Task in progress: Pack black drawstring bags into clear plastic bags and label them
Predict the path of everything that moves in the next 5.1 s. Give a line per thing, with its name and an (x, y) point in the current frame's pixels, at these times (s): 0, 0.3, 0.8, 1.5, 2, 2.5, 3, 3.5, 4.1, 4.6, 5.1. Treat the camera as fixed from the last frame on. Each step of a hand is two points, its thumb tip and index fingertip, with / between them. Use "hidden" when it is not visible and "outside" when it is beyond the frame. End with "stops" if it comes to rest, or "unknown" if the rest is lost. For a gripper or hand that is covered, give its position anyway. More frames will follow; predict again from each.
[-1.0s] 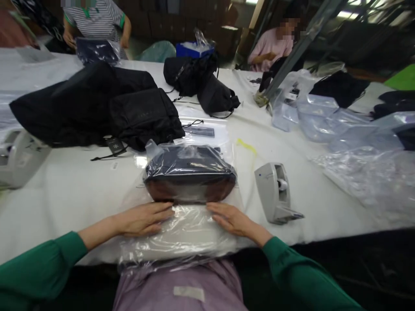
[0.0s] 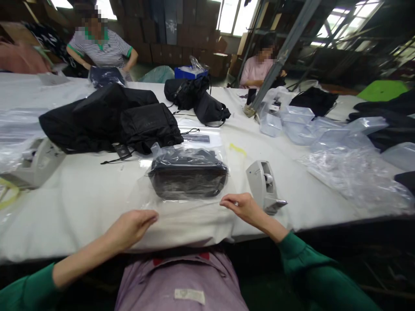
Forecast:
black bag in clear plastic bag: (188, 175) (189, 173) (188, 169) (190, 171) (190, 168) (186, 169) (189, 171) (190, 174) (188, 175) (180, 173) (181, 171)
piece of clear tape: hidden hidden hidden hidden hidden hidden (279, 197) (283, 219) (235, 198) (206, 166) (206, 164)
left hand: (153, 217)/(159, 213) (150, 177)/(151, 177) (183, 188)/(181, 177) (185, 174)/(181, 173) (185, 170)/(181, 171) (177, 173)/(191, 170) (178, 175)/(189, 171) (177, 174)/(190, 171) (180, 170)/(187, 171) stops
right hand: (220, 201)/(221, 204) (223, 174)/(226, 173) (222, 170)/(223, 164) (238, 171)/(233, 173) (222, 179)/(230, 160) (256, 169)/(252, 166) (282, 194)/(279, 201) (284, 216)/(279, 221) (239, 194)/(235, 198) (209, 170)/(215, 172) (209, 168)/(210, 166)

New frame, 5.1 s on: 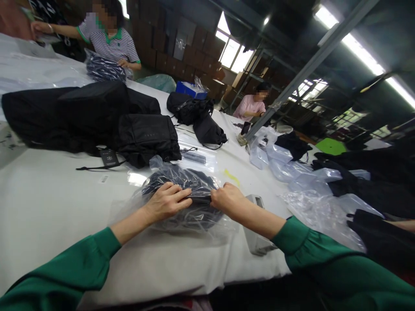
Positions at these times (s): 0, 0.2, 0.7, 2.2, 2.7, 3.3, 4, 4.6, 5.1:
black bag in clear plastic bag: (182, 200) (181, 200) (182, 201) hidden (177, 201) (180, 202) (178, 199) (192, 196) (191, 197)
piece of clear tape: hidden hidden hidden (278, 250) (272, 267) (177, 203) (163, 192) (167, 192) (185, 158)
right hand: (212, 201)/(213, 198) (213, 202)/(213, 190) (208, 205)/(205, 191) (283, 254)/(278, 257) (280, 269)/(276, 276) (180, 215)/(186, 215) (171, 207)/(165, 188) (176, 211)/(167, 191) (188, 180)/(186, 161)

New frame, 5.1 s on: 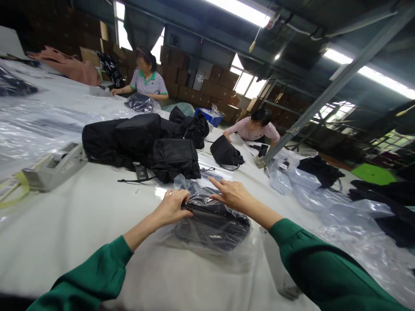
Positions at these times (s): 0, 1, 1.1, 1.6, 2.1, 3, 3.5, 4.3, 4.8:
piece of clear tape: (208, 179) (197, 215) (201, 216) (219, 221) (214, 249) (206, 261) (210, 266) (224, 258) (199, 211)
left hand: (190, 212)/(186, 203) (190, 212)/(185, 202) (190, 212)/(185, 202) (192, 215)/(189, 198) (213, 252)/(213, 260) (200, 262)/(192, 269) (201, 268)/(193, 274) (185, 223)/(185, 213) (188, 212)/(184, 212)
right hand: (211, 199)/(209, 182) (209, 214)/(201, 213) (213, 214)/(206, 214) (226, 220)/(216, 222) (228, 250)/(215, 249) (229, 266)/(208, 260) (226, 251)/(205, 274) (228, 264)/(227, 272) (202, 223)/(200, 225)

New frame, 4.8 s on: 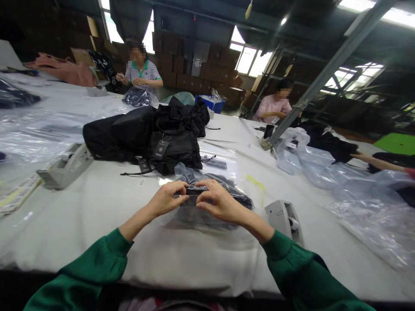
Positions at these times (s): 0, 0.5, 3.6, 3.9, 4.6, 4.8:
black bag in clear plastic bag: (207, 202) (208, 203) (208, 210) (206, 205) (200, 219) (200, 219)
yellow label backing strip: (255, 182) (255, 182) hidden (251, 170) (209, 216) (204, 221)
left hand: (187, 196)/(183, 197) (187, 194)/(184, 196) (224, 225)/(233, 203) (191, 186)/(190, 180) (227, 247)/(222, 219) (206, 233)/(214, 231)
right hand: (199, 204)/(198, 207) (199, 190)/(196, 191) unknown

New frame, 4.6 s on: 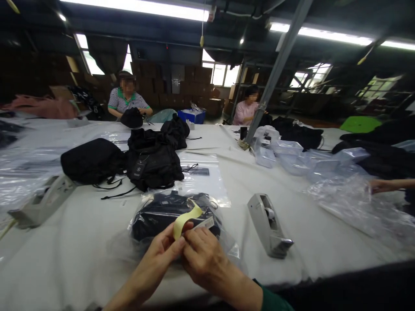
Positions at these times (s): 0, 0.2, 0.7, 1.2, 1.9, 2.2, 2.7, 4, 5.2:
black bag in clear plastic bag: (176, 220) (176, 220) (176, 220) (176, 220) (176, 220) (176, 220) (176, 220) (179, 207) hidden
yellow label backing strip: (185, 219) (181, 224) (186, 223) (199, 229) (207, 229) (214, 220) (236, 190) (240, 199) (240, 199)
white barcode label: hidden hidden hidden hidden (221, 226) (256, 204) (257, 195) (190, 188) (185, 192)
left hand: (185, 238)/(187, 217) (168, 230)/(178, 228) (161, 218)/(169, 220) (200, 249)/(201, 241) (223, 235)/(221, 233) (233, 210)/(224, 222) (252, 175)/(242, 176) (172, 222)/(184, 206) unknown
right hand: (186, 249)/(179, 248) (183, 251)/(176, 242) (184, 249)/(189, 256) (199, 245)/(203, 231) (223, 225)/(220, 224) (256, 205)/(251, 205) (262, 194)/(257, 198) (190, 185)/(191, 189) (187, 188)/(184, 190)

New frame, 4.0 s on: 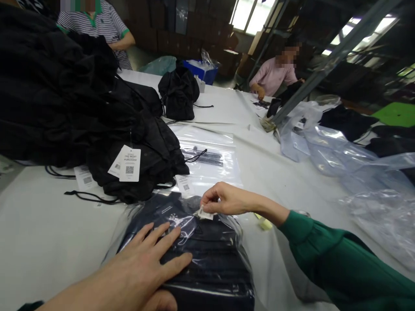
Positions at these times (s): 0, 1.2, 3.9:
white barcode label: (206, 213) (195, 214) hidden
right hand: (205, 210)/(205, 213) (198, 207)/(191, 208) (237, 243)/(229, 239)

